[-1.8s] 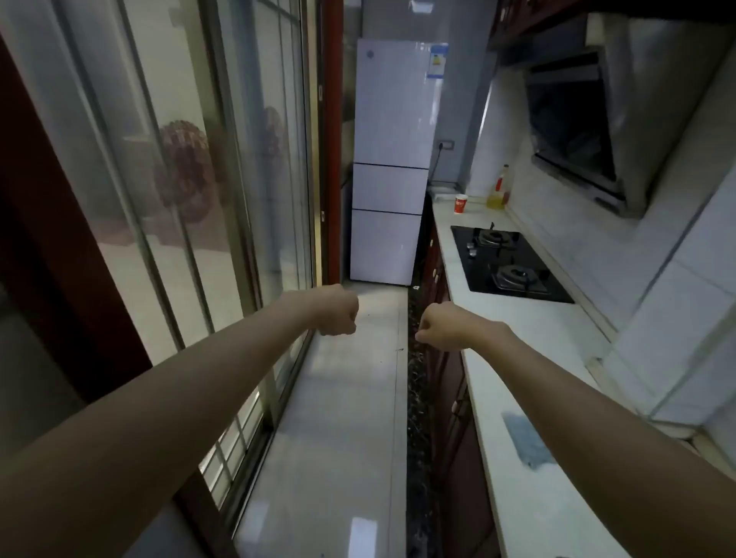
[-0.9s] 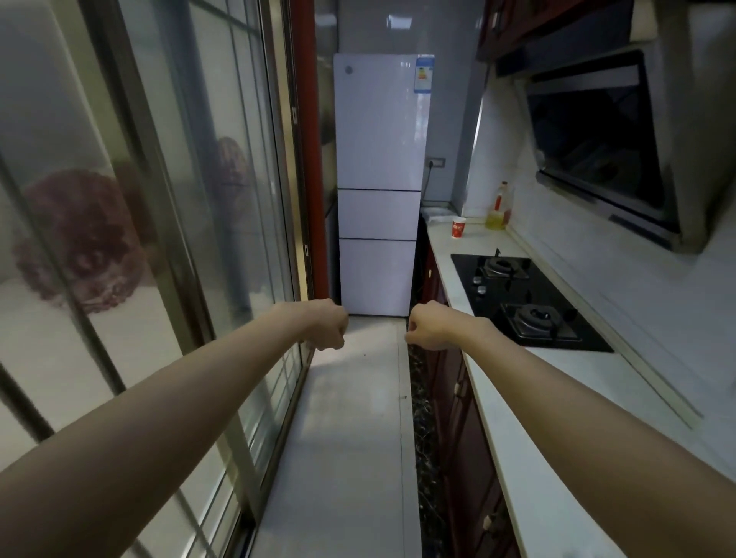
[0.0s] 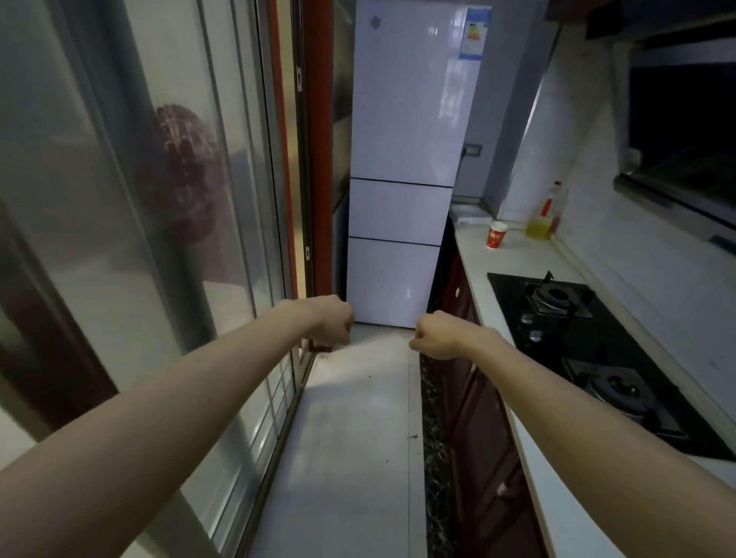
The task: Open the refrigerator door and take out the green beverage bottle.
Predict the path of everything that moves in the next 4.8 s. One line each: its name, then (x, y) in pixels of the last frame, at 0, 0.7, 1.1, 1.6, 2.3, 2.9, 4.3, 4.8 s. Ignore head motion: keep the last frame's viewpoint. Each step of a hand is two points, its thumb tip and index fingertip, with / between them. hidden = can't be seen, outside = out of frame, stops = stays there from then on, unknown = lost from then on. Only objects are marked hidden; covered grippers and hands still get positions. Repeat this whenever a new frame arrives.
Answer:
white upper refrigerator door: (414, 95) (414, 95) (414, 95) (414, 95) (414, 95) (414, 95) (388, 114) (407, 113)
left hand: (346, 336)/(337, 340) (356, 253)/(345, 258) (376, 210)/(369, 215) (368, 198)/(362, 204) (361, 179)/(356, 184) (354, 178)/(353, 182) (349, 175)/(352, 171) (363, 188)/(368, 188)
right hand: (414, 339)/(430, 346) (407, 258)/(415, 258) (415, 212)/(423, 213) (394, 205)/(401, 205) (380, 178)/(385, 175) (360, 156)/(358, 158) (349, 157)/(351, 156) (366, 167)/(369, 166)

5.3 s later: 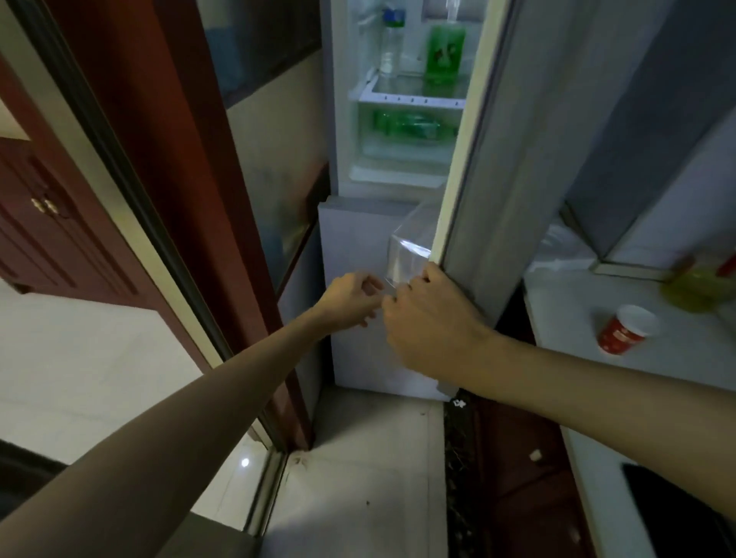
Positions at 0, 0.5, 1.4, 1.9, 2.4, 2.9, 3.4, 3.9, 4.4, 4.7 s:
white upper refrigerator door: (535, 144) (679, 176) (705, 144) stops
large green beverage bottle: (444, 49) (444, 49) (444, 49) (444, 49) (444, 49) (444, 49) (444, 49) (444, 49) (448, 34) (442, 36)
left hand: (375, 306)/(379, 297) (447, 332)/(455, 316) (464, 280)/(462, 284) (428, 227)/(423, 232) (392, 152)/(392, 158) (401, 107)/(401, 115) (409, 68)/(407, 75) (444, 61)/(423, 45) (457, 52)/(434, 44) (456, 47)/(426, 41)
right hand: (386, 310)/(400, 321) (473, 321)/(483, 288) (573, 265)/(577, 272) (496, 230)/(504, 238) (442, 165)/(452, 165) (433, 114)/(445, 115) (444, 64)/(454, 70) (448, 70)/(455, 74) (454, 77)/(462, 75) (455, 76)/(460, 80)

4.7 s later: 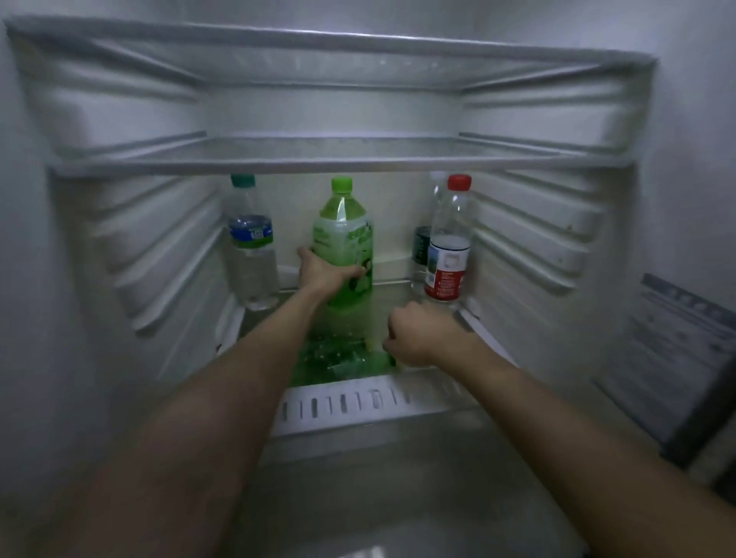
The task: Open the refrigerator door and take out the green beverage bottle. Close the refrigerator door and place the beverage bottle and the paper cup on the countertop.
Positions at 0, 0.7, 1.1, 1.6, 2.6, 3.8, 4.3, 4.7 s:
large green beverage bottle: (343, 247) (350, 265) (351, 276) (349, 316) outside hidden hidden hidden
green bottle cap: (342, 184) (350, 193) (353, 197) (371, 226) hidden hidden hidden hidden
left hand: (370, 267)/(317, 254) (378, 290)/(328, 263) (382, 297)/(329, 275) (386, 345)/(322, 302) outside unknown
right hand: (387, 333)/(398, 338) (382, 341)/(400, 346) (383, 342)/(396, 344) (399, 355)/(406, 356) outside unknown

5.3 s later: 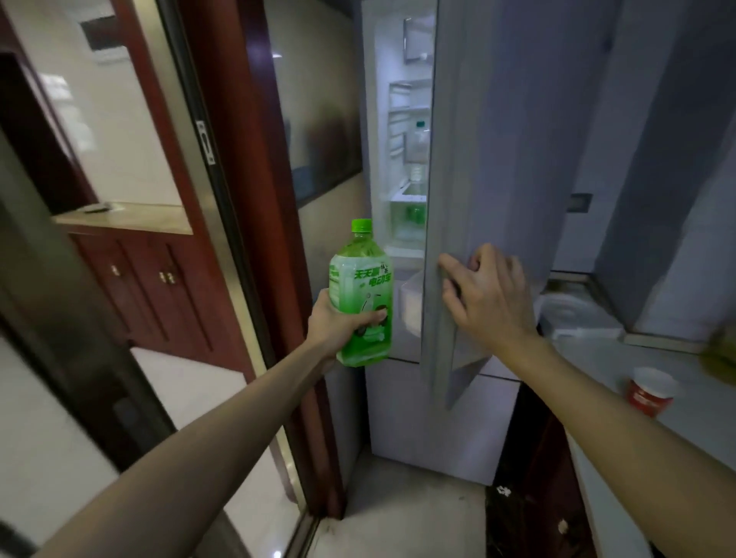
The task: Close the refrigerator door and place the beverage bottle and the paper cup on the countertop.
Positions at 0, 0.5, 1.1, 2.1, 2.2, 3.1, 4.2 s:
white upper refrigerator door: (506, 173) (467, 175) (445, 167) (447, 156) stops
large green beverage bottle: (361, 298) (332, 299) (337, 269) (384, 255) (396, 253) (590, 312) (595, 343)
green bottle cap: (362, 227) (330, 239) (334, 222) (390, 211) (404, 209) (621, 271) (627, 316)
left hand: (388, 318)/(363, 301) (351, 315)/(322, 298) (352, 277)/(333, 271) (396, 268)/(389, 257) (407, 267)/(401, 256) (601, 327)/(589, 311) (597, 355)/(589, 343)
right hand: (453, 277)/(454, 259) (360, 238)/(356, 218) (358, 221)/(345, 197) (418, 242)/(416, 230) (433, 257)/(434, 253) (628, 341)/(629, 337) (624, 380)/(662, 402)

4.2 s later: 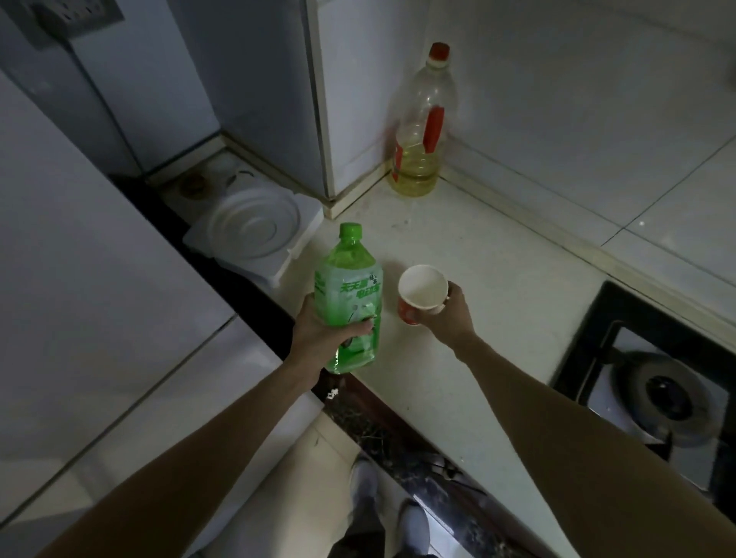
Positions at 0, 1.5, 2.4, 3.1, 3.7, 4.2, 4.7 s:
large green beverage bottle: (348, 303) outside hidden hidden hidden hidden outside
red paper cup: (421, 295) outside hidden hidden hidden hidden outside
green bottle cap: (351, 231) outside hidden hidden hidden hidden outside
left hand: (372, 330)/(339, 301) outside unknown
right hand: (403, 317)/(430, 293) outside unknown

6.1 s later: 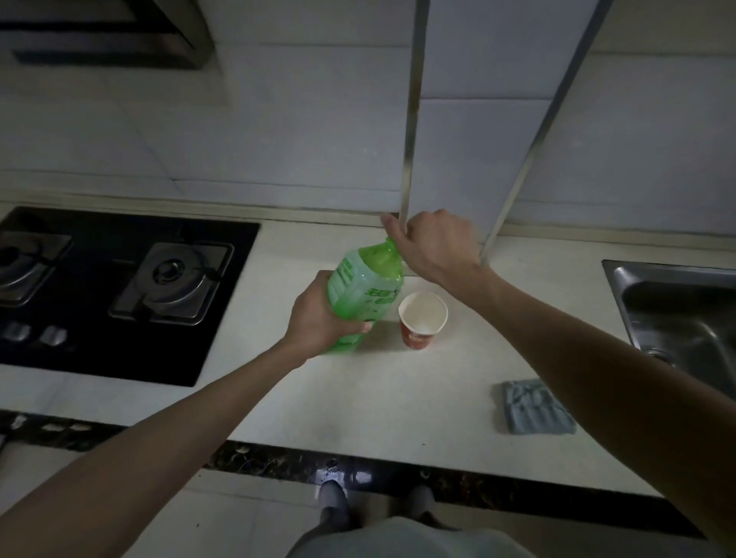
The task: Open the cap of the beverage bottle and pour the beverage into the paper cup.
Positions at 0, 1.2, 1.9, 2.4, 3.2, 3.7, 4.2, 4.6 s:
large green beverage bottle: (363, 293) (359, 285) (351, 294) (341, 308) (348, 315) (356, 315) (364, 326) (367, 333)
green bottle cap: hidden hidden (408, 230) (385, 256) (396, 269) (408, 263) (425, 267) (462, 278)
left hand: (371, 325)/(343, 282) (363, 321)/(346, 269) (351, 336)/(343, 276) (340, 348)/(332, 289) (345, 352)/(339, 296) (353, 352)/(349, 298) (359, 361)/(359, 309) (363, 365)/(358, 317)
right hand: (391, 211)/(424, 246) (395, 200)/(412, 226) (374, 224)/(400, 234) (365, 243)/(384, 227) (381, 257)/(398, 256) (401, 273)/(394, 254) (421, 279)/(411, 260) (454, 285)/(451, 270)

